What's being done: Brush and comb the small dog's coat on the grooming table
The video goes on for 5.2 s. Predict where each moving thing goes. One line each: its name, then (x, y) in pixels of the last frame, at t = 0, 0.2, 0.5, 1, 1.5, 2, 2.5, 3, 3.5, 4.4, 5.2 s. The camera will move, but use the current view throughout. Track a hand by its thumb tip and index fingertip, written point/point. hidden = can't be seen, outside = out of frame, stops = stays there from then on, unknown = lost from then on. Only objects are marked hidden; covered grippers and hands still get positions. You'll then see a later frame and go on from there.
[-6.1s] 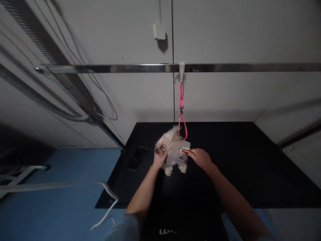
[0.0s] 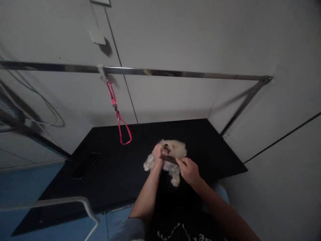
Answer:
small cream fluffy dog: (170, 157) (170, 156) (170, 155) (169, 155) (166, 155) (164, 150) (167, 149) (164, 154) (160, 157) stops
metal grooming comb: (171, 159) (176, 145) (181, 139) (181, 135) (177, 140) (177, 136) (181, 133) (178, 135) (165, 149) (165, 145) (164, 147)
left hand: (162, 146)/(162, 148) (161, 144)/(162, 146) (162, 142)/(163, 144) (161, 142)/(163, 143) (162, 147)/(163, 149) (162, 136)/(160, 136) (177, 134)/(176, 135) (172, 136)/(169, 139) (167, 135)/(164, 138) (167, 137)/(164, 139) unknown
right hand: (182, 161)/(175, 157) (187, 151)/(182, 147) (186, 148)/(182, 145) (189, 144)/(184, 140) (174, 147)/(171, 148) (175, 144)/(173, 148) (179, 139)/(176, 142) (177, 147)/(174, 141) (176, 154)/(170, 150) stops

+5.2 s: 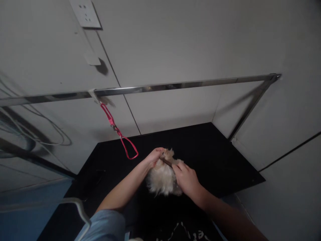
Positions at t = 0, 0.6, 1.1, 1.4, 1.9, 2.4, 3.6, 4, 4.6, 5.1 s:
small cream fluffy dog: (162, 176) (161, 177) (162, 176) (167, 176) (170, 173) (166, 173) (168, 168) (168, 163) stops
metal grooming comb: (168, 163) (168, 160) (166, 162) (176, 165) (171, 176) (171, 171) (171, 161) (173, 164) (178, 172) (168, 166)
right hand: (181, 168)/(175, 162) (176, 168)/(170, 164) (176, 168)/(171, 164) (182, 173)/(175, 169) (181, 182)/(175, 180) (180, 179)/(175, 177) (167, 167)/(165, 167) (170, 170)/(167, 170) (178, 186)/(172, 172) (180, 167)/(176, 167)

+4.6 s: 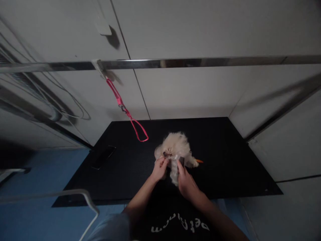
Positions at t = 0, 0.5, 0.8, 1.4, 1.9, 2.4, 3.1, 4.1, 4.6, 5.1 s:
metal grooming comb: (182, 163) (172, 156) (170, 157) (168, 165) (174, 154) (176, 158) (177, 162) (181, 159) stops
left hand: (169, 158)/(168, 165) (167, 163)/(167, 171) (167, 164)/(166, 173) (169, 167)/(166, 177) (170, 168)/(168, 178) (176, 168)/(176, 178) (175, 169)/(176, 176) (171, 171)/(170, 182) unknown
right hand: (179, 177)/(175, 162) (184, 160)/(179, 158) (184, 161)/(180, 159) (183, 158)/(182, 160) (185, 159)/(183, 159) (189, 161)/(189, 163) (191, 163)/(192, 164) (190, 166)/(185, 163) (187, 169)/(182, 166) (189, 167)/(184, 164)

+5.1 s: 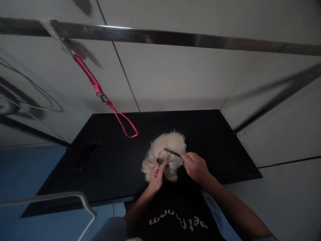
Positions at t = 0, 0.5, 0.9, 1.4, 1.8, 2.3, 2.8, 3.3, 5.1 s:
small cream fluffy dog: (165, 154) (162, 156) (161, 156) (166, 153) (166, 155) (174, 159) (172, 161) (172, 163) (163, 157)
metal grooming comb: (174, 153) (172, 152) (167, 160) (178, 159) (185, 162) (189, 176) (191, 171) (189, 173) (178, 133)
left hand: (162, 165)/(161, 174) (168, 166)/(168, 176) (172, 167)/(175, 173) (177, 166)/(182, 167) (175, 170)/(178, 176) (178, 177)/(177, 185) (175, 178)/(177, 185) (173, 180)/(173, 187) (166, 132)/(162, 136)
right hand: (184, 162)/(178, 159) (187, 158)/(186, 159) (178, 158)/(182, 160) (192, 160)/(193, 161) (202, 159)/(198, 160) (205, 170)/(201, 171) (203, 177)/(198, 177) (202, 186)/(200, 188) (174, 146)/(173, 149)

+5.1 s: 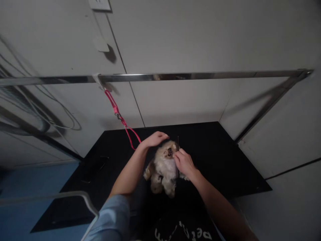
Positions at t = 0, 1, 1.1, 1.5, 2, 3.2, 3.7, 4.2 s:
small cream fluffy dog: (165, 166) (165, 171) (164, 173) (163, 178) (164, 180) (162, 184) (162, 176) (161, 175)
metal grooming comb: (178, 144) (173, 154) (171, 155) (173, 154) (169, 157) (162, 163) (170, 175) (163, 174)
left hand: (168, 143)/(164, 146) (171, 148)/(168, 151) (170, 148)/(167, 153) (168, 150)/(165, 157) (165, 152)/(163, 158) (164, 159)/(162, 161) (162, 158)/(159, 166) (157, 159)/(154, 166)
right hand: (175, 156)/(174, 159) (183, 160)/(178, 157) (182, 162)/(178, 160) (182, 163)/(181, 165) (179, 167)/(178, 168) (173, 167)/(173, 169) (181, 176)/(180, 179) (175, 178)/(172, 180)

